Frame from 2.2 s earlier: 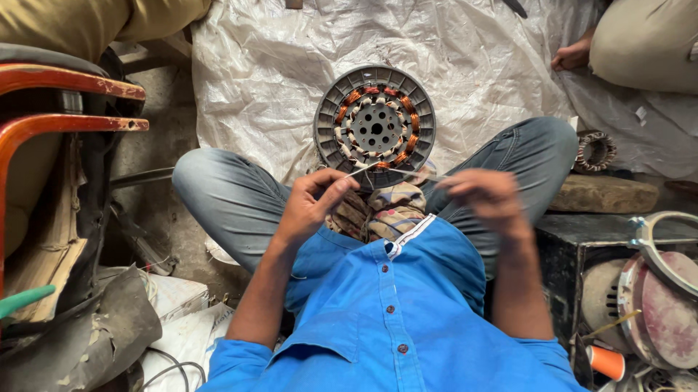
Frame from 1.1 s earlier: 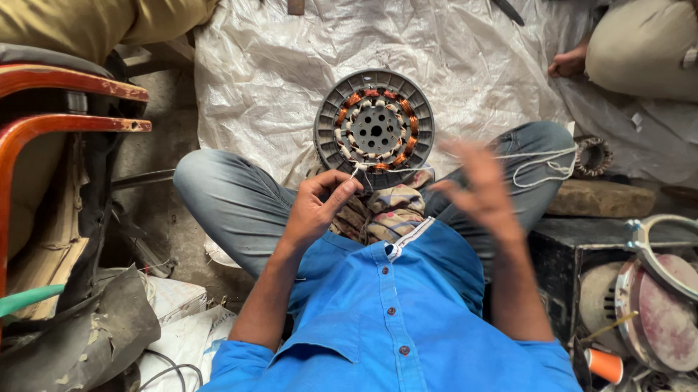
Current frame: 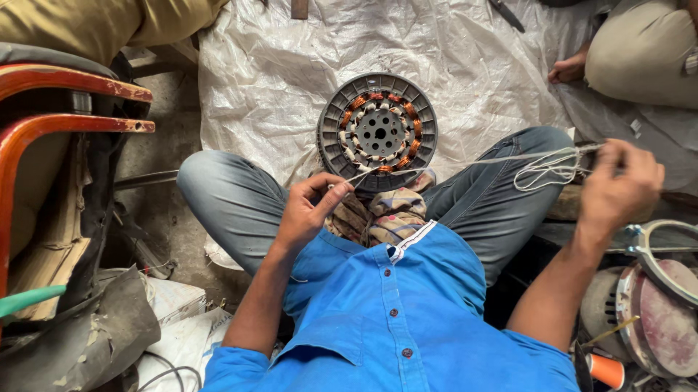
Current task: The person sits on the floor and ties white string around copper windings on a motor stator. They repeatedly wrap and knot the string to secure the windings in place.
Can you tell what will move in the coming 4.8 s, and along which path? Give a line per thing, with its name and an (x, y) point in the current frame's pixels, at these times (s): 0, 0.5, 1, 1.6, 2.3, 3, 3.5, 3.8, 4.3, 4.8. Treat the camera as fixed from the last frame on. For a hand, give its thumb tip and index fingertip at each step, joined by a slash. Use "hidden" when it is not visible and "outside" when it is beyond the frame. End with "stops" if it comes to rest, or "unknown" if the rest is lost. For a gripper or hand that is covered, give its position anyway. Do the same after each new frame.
white string: (469, 163) (426, 173) (423, 169) (414, 173) (383, 207) (399, 180) (388, 188) (382, 209) (382, 210) (384, 200)
left hand: (344, 188)/(351, 188) (346, 197)/(345, 175) (308, 192)/(314, 178) (337, 200)/(344, 188) (357, 189)/(357, 173) (347, 146)/(352, 130) (355, 148)/(353, 130) (356, 154)/(354, 138) (384, 243)/(384, 234) (393, 259)/(396, 251)
right hand: (590, 140)/(597, 137) (447, 175)/(451, 170) (470, 176)/(475, 172) (411, 189)/(416, 182) (389, 241)/(384, 229) (430, 184)/(421, 192) (428, 184)/(420, 196) (422, 235)/(419, 248) (434, 255)/(428, 271) (379, 195)/(380, 189)

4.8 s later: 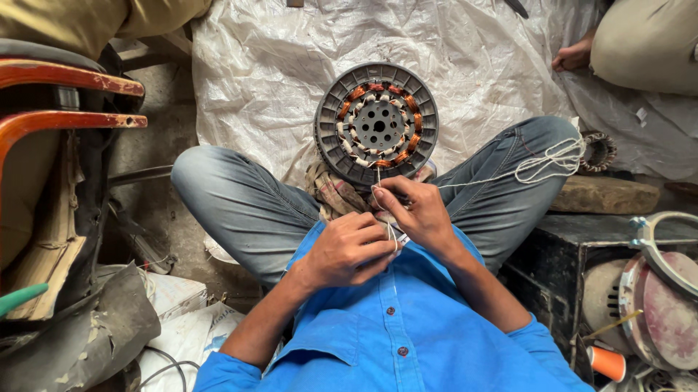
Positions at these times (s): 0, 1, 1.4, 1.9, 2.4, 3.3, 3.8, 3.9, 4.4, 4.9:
white string: (382, 196) (409, 184) (386, 191) (365, 191) (440, 259) (425, 274) (416, 191) (421, 186) (380, 175) (366, 174)
left hand: (391, 257)/(393, 248) (363, 177)/(372, 161) (363, 177)/(372, 164) (363, 174)/(369, 159) (390, 248)/(398, 237) (390, 279)/(388, 271) (363, 217)/(361, 204) (363, 211)/(361, 198) (314, 175)/(312, 166) (257, 174)/(264, 164)
right hand: (377, 191)/(377, 185) (411, 190)/(419, 179) (368, 201)/(373, 190) (362, 222)/(352, 207) (383, 284)/(380, 274) (439, 279)/(433, 276) (485, 171)/(484, 165) (484, 169)/(485, 163) (434, 176)/(437, 168) (434, 180)/(435, 171)

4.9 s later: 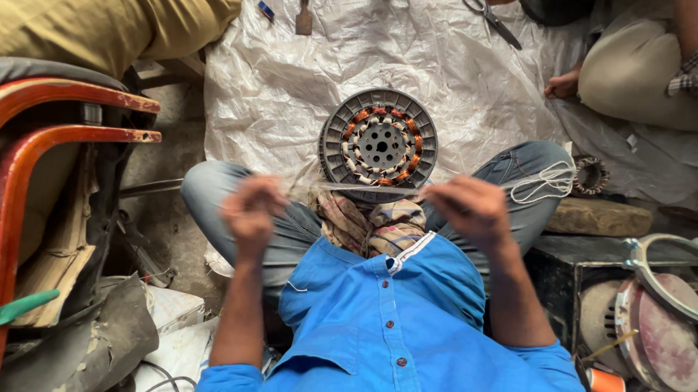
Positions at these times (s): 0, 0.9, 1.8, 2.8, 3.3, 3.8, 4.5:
white string: (365, 189) (373, 189) (380, 218) (363, 199) (416, 247) (397, 210) (383, 206)
left hand: (263, 188)/(271, 179) (326, 206)/(307, 175) (348, 221)/(355, 220) (244, 198)/(260, 197) (346, 275)/(346, 254) (392, 229)/(395, 210) (381, 210)/(377, 201)
right hand: (429, 196)/(430, 187) (409, 215)/(413, 206) (411, 222)/(415, 212) (458, 202)/(461, 191) (507, 176)/(499, 160) (419, 228)/(403, 218) (398, 216)/(396, 202)

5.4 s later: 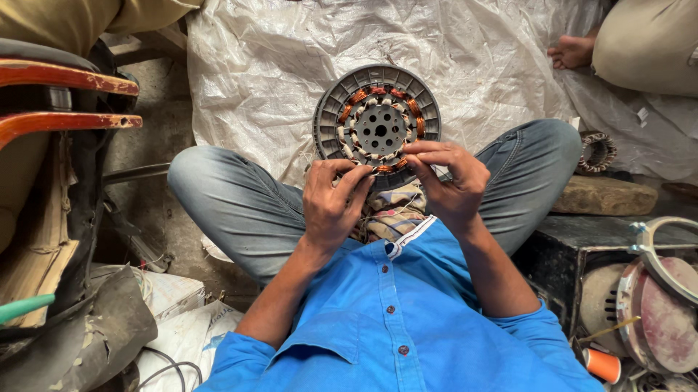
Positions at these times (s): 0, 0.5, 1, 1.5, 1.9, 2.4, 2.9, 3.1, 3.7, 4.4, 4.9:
white string: (387, 159) (386, 161) (382, 170) (387, 175) (383, 181) (366, 212) (364, 195) (445, 169) (392, 193) (383, 211) (388, 212)
left hand: (370, 178)/(366, 166) (368, 182)/(367, 168) (374, 184)/(376, 168) (388, 193)/(391, 176) (379, 193)/(379, 185) (402, 256)/(408, 251) (371, 217)/(383, 217) (344, 188)/(363, 196) (362, 196)/(371, 195) (399, 266)/(400, 262) (399, 238)/(404, 239)
right hand: (405, 157)/(419, 159) (402, 154)/(414, 155) (388, 156)/(395, 150) (383, 154)/(391, 147) (391, 172)/(397, 151) (390, 305)/(376, 293) (429, 217)/(427, 209) (621, 124)/(608, 128) (403, 242)/(400, 226) (393, 200)/(385, 188) (405, 246)/(405, 239)

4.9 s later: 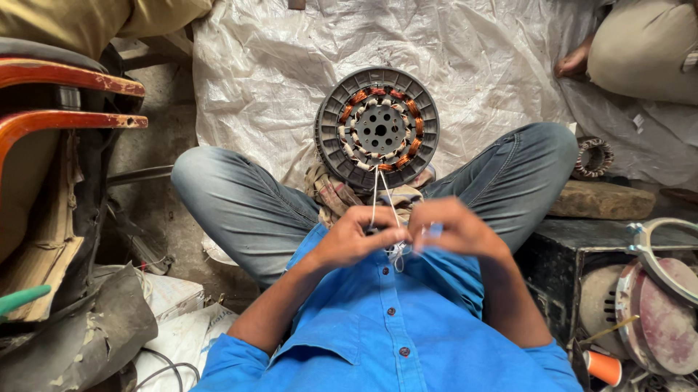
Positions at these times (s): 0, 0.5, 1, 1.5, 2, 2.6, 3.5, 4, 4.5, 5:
white string: (390, 212) (393, 222) (381, 218) (391, 224) (392, 223) (386, 231) (394, 240) (392, 235) (366, 214) (378, 190)
left hand: (402, 237)/(407, 238) (379, 211)/(392, 217) (404, 271)/(407, 273) (392, 236)/(400, 233) (374, 206)/(382, 208) (396, 242)/(393, 254) (363, 186)/(361, 174) (368, 173)/(374, 158) (372, 178)/(376, 161) (380, 201)/(373, 195)
right hand: (408, 245)/(408, 239) (421, 288)/(409, 282) (392, 205)/(384, 198) (401, 240)/(401, 224) (402, 236)/(401, 233) (420, 320)/(417, 313) (412, 184)/(404, 180) (389, 202)/(379, 189) (370, 255)/(348, 252) (366, 273)/(353, 261)

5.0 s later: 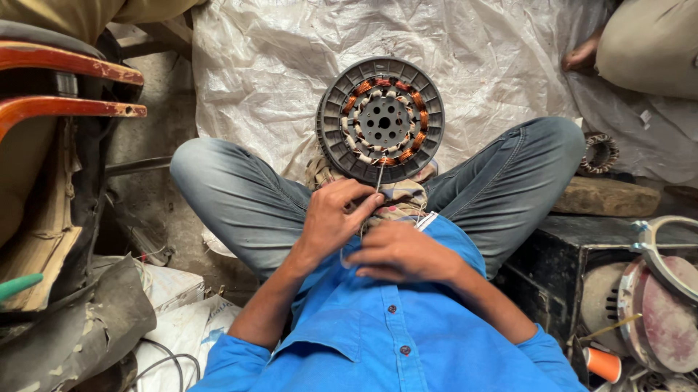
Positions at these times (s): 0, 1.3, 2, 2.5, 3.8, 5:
white string: (378, 187) (380, 228) (379, 229) (376, 229) (375, 229) (387, 217)
left hand: (380, 199)/(373, 192) (377, 171)/(376, 158) (371, 173)/(377, 165) (373, 170)/(378, 159) (377, 168)/(378, 156) (378, 167)/(385, 155)
right hand: (365, 271)/(352, 258) (378, 202)/(371, 193) (380, 203)/(369, 195) (373, 206)/(363, 198) (373, 206)/(362, 197) (386, 229)/(384, 232)

